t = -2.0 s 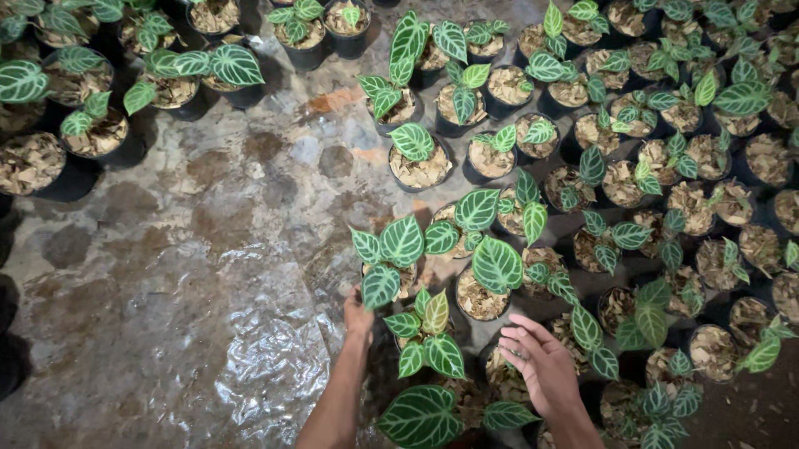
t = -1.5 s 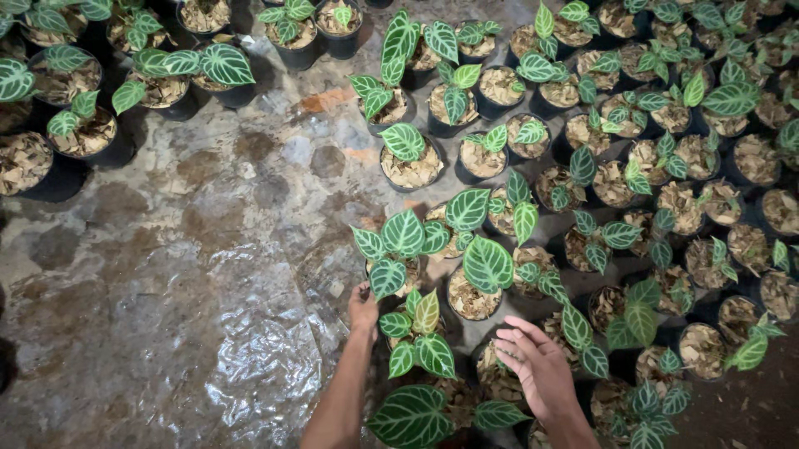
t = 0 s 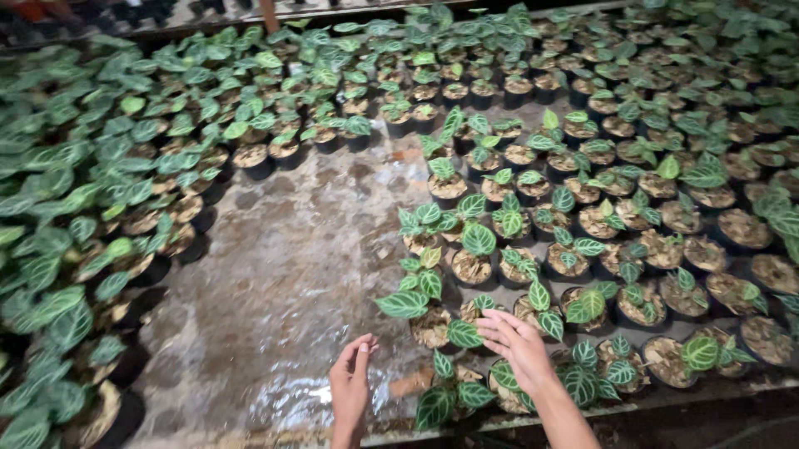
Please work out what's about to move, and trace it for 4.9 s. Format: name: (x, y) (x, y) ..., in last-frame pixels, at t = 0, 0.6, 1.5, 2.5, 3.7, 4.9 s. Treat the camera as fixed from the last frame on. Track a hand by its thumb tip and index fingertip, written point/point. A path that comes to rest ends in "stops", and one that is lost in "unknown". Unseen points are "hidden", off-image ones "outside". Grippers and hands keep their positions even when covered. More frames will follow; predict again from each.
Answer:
left hand: (364, 347)/(371, 337) (281, 446)/(289, 426) outside (143, 391)/(98, 371) (169, 323)/(178, 315) (203, 257)/(197, 260)
right hand: (496, 319)/(485, 312) (427, 341)/(414, 336) (261, 426)/(253, 419) (123, 388)/(109, 346) (203, 284)/(213, 263) (244, 290)/(255, 281)

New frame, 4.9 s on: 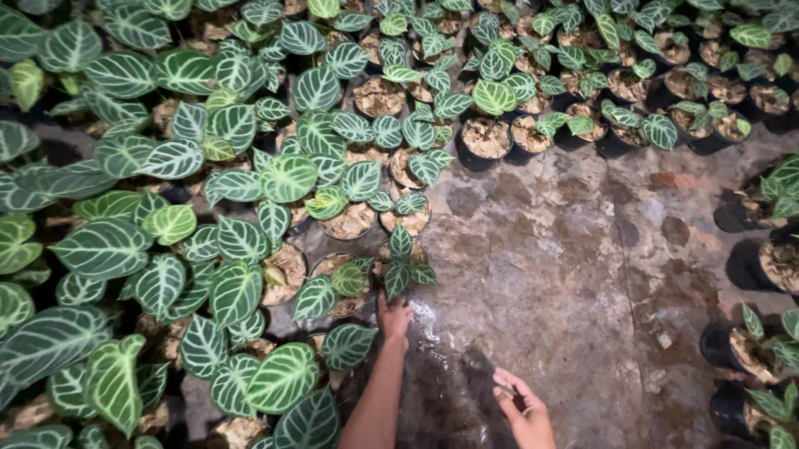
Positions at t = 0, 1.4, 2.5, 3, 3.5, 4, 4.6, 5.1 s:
black pot with three pointed veined leaves: (402, 268) (437, 334) outside outside outside outside outside outside
left hand: (404, 295)/(381, 286) (419, 371)/(412, 343) outside outside outside outside outside outside
right hand: (498, 392)/(501, 371) (518, 411)/(512, 392) outside outside outside outside outside outside

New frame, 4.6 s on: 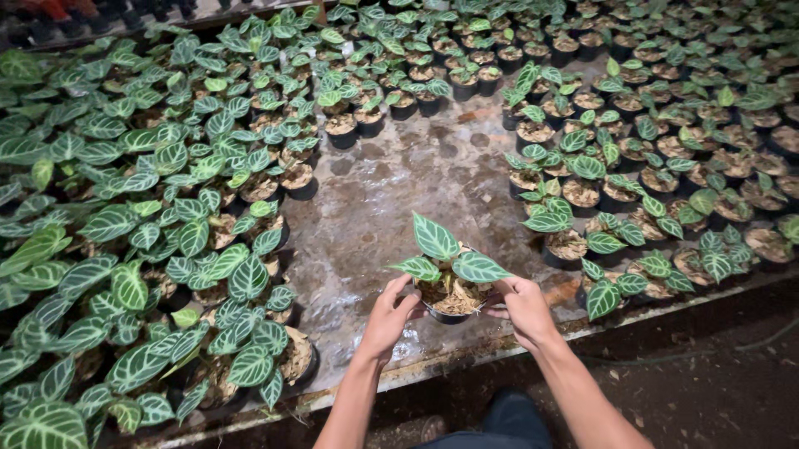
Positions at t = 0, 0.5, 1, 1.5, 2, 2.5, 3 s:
black pot with three pointed veined leaves: (451, 286) (478, 278) (526, 258) (602, 250) (635, 240) (591, 199) (523, 159)
left hand: (416, 293)/(418, 271) (447, 285)/(441, 262) (511, 282)/(493, 255) (591, 267)/(574, 246) (622, 259)/(606, 239) (576, 216)/(560, 203) (516, 175)/(501, 167)
right hand: (497, 285)/(483, 285) (523, 281)/(511, 272) (570, 275)/(559, 263) (650, 265)/(637, 257) (717, 265)/(697, 259) (695, 229)/(683, 232) (650, 210)/(640, 214)

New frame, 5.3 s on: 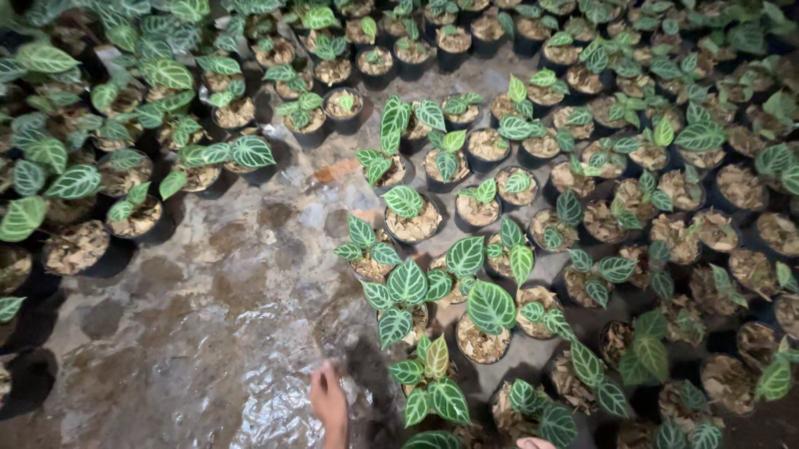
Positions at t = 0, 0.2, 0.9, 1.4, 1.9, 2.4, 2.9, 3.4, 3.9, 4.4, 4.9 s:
left hand: (328, 364)/(334, 368) (332, 407)/(340, 405) outside outside outside outside outside outside outside outside outside
right hand: (513, 433)/(507, 429) (519, 440)/(512, 433) outside outside outside outside outside outside outside outside outside

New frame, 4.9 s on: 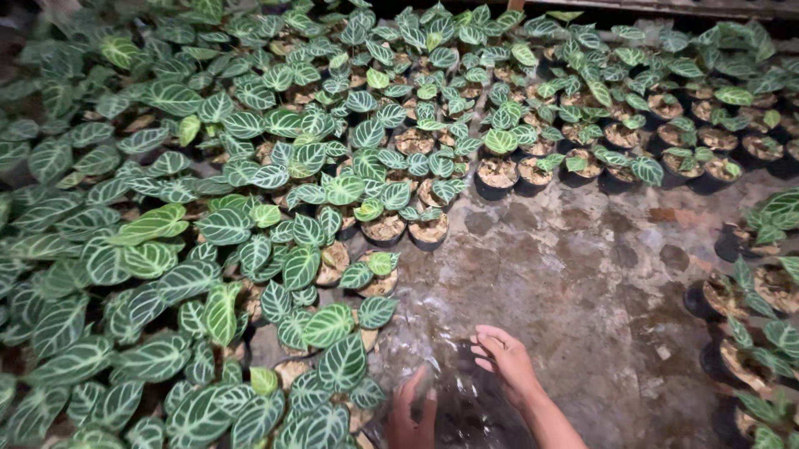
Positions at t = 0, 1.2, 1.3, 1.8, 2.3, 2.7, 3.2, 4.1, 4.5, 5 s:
black pot with two heart-shaped veined leaves: (427, 228) (431, 224) (432, 223) (436, 238) (451, 321) (472, 401) outside outside outside outside
right hand: (484, 337)/(478, 331) (446, 243)/(443, 245) (447, 244)/(442, 244) (452, 262)/(447, 263) (475, 351)/(466, 357) (497, 424)/(490, 422) outside outside outside outside

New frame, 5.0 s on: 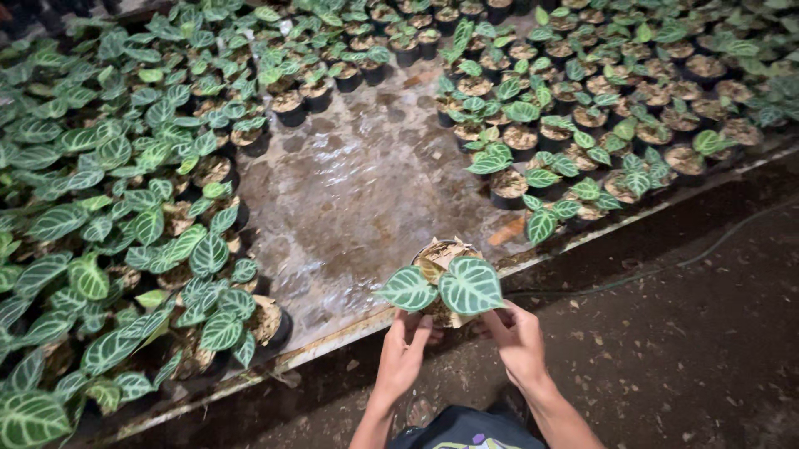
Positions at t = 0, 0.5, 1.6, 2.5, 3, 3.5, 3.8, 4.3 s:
black pot with two heart-shaped veined leaves: (447, 282) (541, 250) (576, 262) (610, 252) (605, 248) (589, 236) (585, 222) (602, 170)
left hand: (429, 320)/(425, 300) (528, 285)/(518, 265) (534, 250)/(547, 238) (568, 250)/(568, 255) (562, 254)/(559, 258) (567, 253)/(548, 227) (563, 238)/(552, 218) (582, 191)/(559, 173)
right hand: (484, 310)/(477, 305) (564, 287)/(566, 281) (635, 250)/(614, 255) (664, 267)/(647, 264) (655, 268)/(640, 262) (625, 263)/(612, 255) (621, 245)/(608, 239) (671, 180)/(655, 176)

